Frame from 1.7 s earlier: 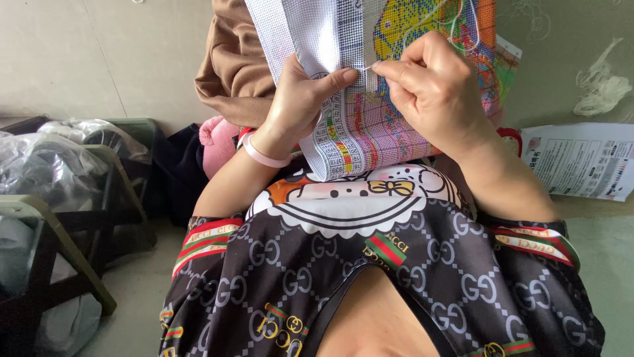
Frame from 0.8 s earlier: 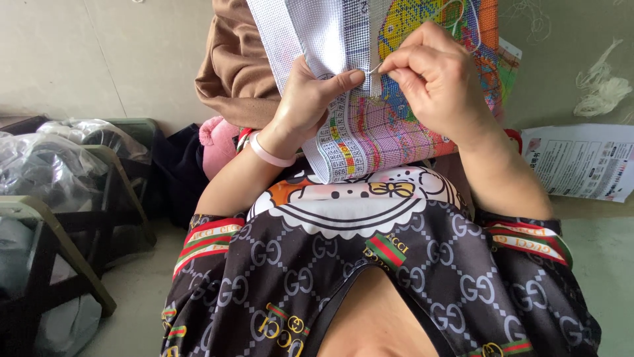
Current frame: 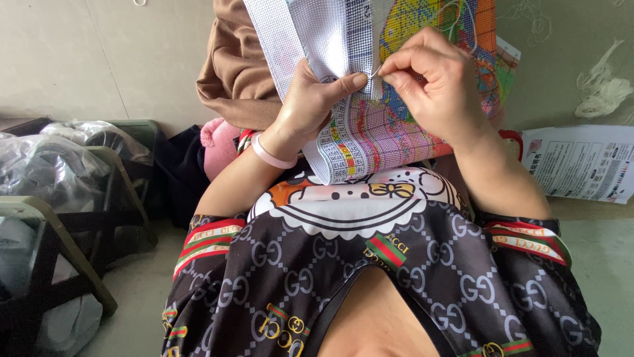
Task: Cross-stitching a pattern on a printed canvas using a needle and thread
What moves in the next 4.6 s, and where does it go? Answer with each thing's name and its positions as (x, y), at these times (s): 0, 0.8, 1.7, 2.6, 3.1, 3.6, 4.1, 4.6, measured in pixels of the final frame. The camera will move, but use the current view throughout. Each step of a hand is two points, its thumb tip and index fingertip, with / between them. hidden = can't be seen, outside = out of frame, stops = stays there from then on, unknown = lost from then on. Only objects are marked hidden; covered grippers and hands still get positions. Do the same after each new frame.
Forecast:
printed cross-stitch canvas: (374, 73) (378, 69) (369, 63) (358, 64) (367, 69) (358, 69) stops
needle with white thread: (375, 73) hidden (355, 102) (355, 80) (506, 7) (344, 77) (345, 73) (351, 72)
left hand: (366, 78)/(366, 60) (343, 66)/(341, 49) (296, 69)/(299, 59) (333, 70)/(332, 56) (335, 72)/(334, 59) (334, 75)/(331, 63) (334, 77)/(332, 64) (339, 77)/(336, 64)

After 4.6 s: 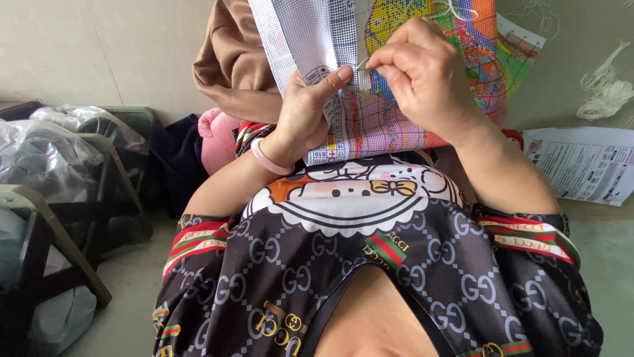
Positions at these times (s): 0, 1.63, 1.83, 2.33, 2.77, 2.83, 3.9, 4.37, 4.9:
printed cross-stitch canvas: (371, 64) (379, 67) (378, 67) (374, 64) (375, 67) (377, 67) (382, 71) (381, 67) (378, 71)
needle with white thread: (363, 65) (513, 105) (410, 98) (370, 71) (371, 70) (372, 71) (408, 71) (511, 117) (392, 101)
left hand: (349, 70)/(347, 56) (355, 68)/(357, 60) (355, 71)/(354, 59) (356, 73)/(354, 58) (358, 72)/(358, 57) (359, 71)/(359, 57) (360, 73)/(361, 61) (362, 69)/(358, 55) (360, 75)/(357, 60)
right hand: (381, 57)/(373, 63) outside/(609, 130) (442, 87)/(437, 94) (396, 71)/(374, 67) (387, 61)/(380, 63) (390, 61)/(381, 64) (451, 73)/(441, 67) (512, 139)/(515, 116) (411, 89)/(404, 100)

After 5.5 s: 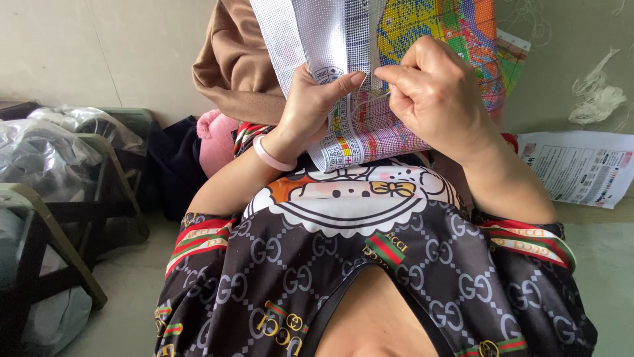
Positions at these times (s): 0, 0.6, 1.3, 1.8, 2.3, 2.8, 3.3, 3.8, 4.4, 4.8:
needle with white thread: (371, 73) (371, 76) (376, 78) (356, 89) (451, 186) (373, 73) (375, 74) (379, 77) (353, 85) (364, 80)
right hand: (401, 74)/(378, 68) (391, 71)/(379, 70) (389, 68)/(385, 70) (371, 78)/(370, 82) (553, 301)/(536, 293) (392, 66)/(381, 66) (387, 68)/(385, 70) (390, 65)/(384, 68) (360, 77)/(363, 87) unknown

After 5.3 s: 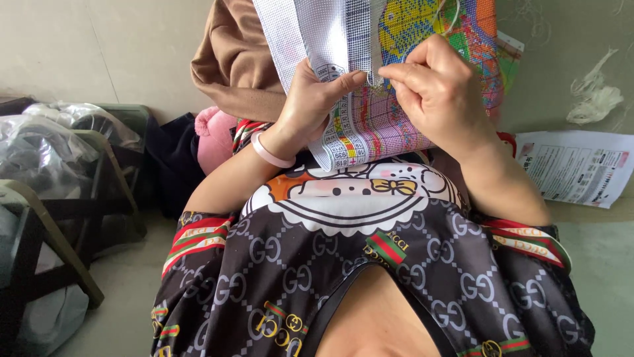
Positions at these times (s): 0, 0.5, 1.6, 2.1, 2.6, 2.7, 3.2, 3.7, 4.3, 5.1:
printed cross-stitch canvas: (376, 71) (375, 71) (377, 73) (375, 58) (383, 66) (377, 66) (373, 67) (371, 69) (376, 70) (377, 69)
needle with white thread: (376, 74) (374, 76) (377, 79) (434, 49) (499, 15) (478, 15) (366, 73) (367, 75) (374, 77) (381, 70)
left hand: (365, 75)/(362, 60) (366, 78)/(361, 58) (370, 78)/(368, 63) (362, 75)/(363, 62) (346, 67)/(343, 47) (346, 68)/(341, 48) (352, 76)/(348, 53) (354, 75)/(350, 55) (363, 75)/(363, 58) (360, 76)/(357, 58)
right hand: (398, 69)/(383, 68) (396, 75)/(383, 74) (384, 72)/(386, 71) (359, 81)/(361, 84) outside/(609, 12) (532, 50)/(523, 31) (390, 72)/(373, 69) (381, 69)/(378, 73) (390, 66)/(380, 70) (452, 60)/(412, 59)

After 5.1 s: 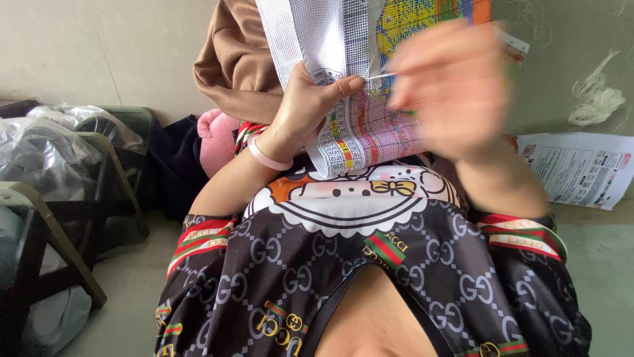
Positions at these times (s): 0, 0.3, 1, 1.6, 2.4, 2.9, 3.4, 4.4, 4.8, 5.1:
needle with white thread: (382, 75) (463, 27) (375, 81) (377, 81) (382, 86) (355, 91) (477, 23) (373, 68) (378, 72) (378, 72)
left hand: (362, 80)/(358, 62) (360, 78)/(359, 62) (366, 82)/(366, 65) (367, 82)/(367, 62) (373, 88)/(372, 67) (367, 84)/(367, 70) (360, 73)/(361, 57) (363, 77)/(358, 54) (366, 72)/(366, 58) (368, 73)/(368, 57)
right hand: (452, 66)/(413, 65) (592, 64)/(533, 65) (399, 73)/(382, 74) (390, 72)/(391, 74) (392, 78)/(391, 82) (365, 81)/(366, 90) (623, 59)/(570, 17) (392, 68)/(385, 68) (392, 62)/(384, 65) (391, 62)/(384, 64)

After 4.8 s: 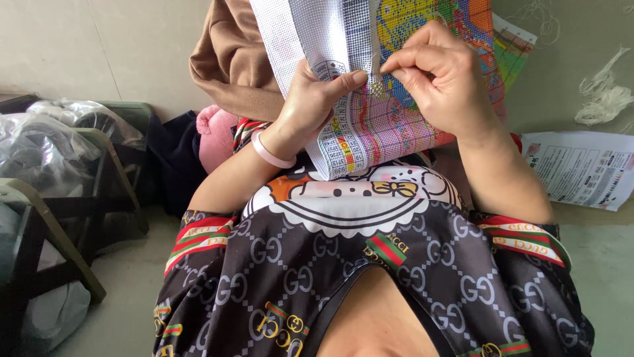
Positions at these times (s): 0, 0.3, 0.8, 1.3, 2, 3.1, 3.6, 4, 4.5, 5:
printed cross-stitch canvas: (376, 71) (377, 71) (377, 59) (381, 72) (378, 70) (382, 74) (377, 63) (380, 72) (378, 54) (380, 50)
needle with white thread: (377, 73) (377, 73) (377, 75) (376, 74) (375, 74) (384, 77) (376, 78) (481, 27) (379, 61) (393, 50)
left hand: (366, 73)/(366, 58) (367, 75)/(367, 57) (364, 76)/(366, 56) (363, 72)/(366, 55) (367, 77)/(368, 60) (372, 78)/(373, 60) (369, 72)/(369, 57) (349, 69)/(345, 43) (287, 70)/(281, 56) (283, 70)/(303, 56)
right hand: (392, 63)/(384, 66) (391, 63)/(384, 65) (359, 70)/(362, 73) unknown

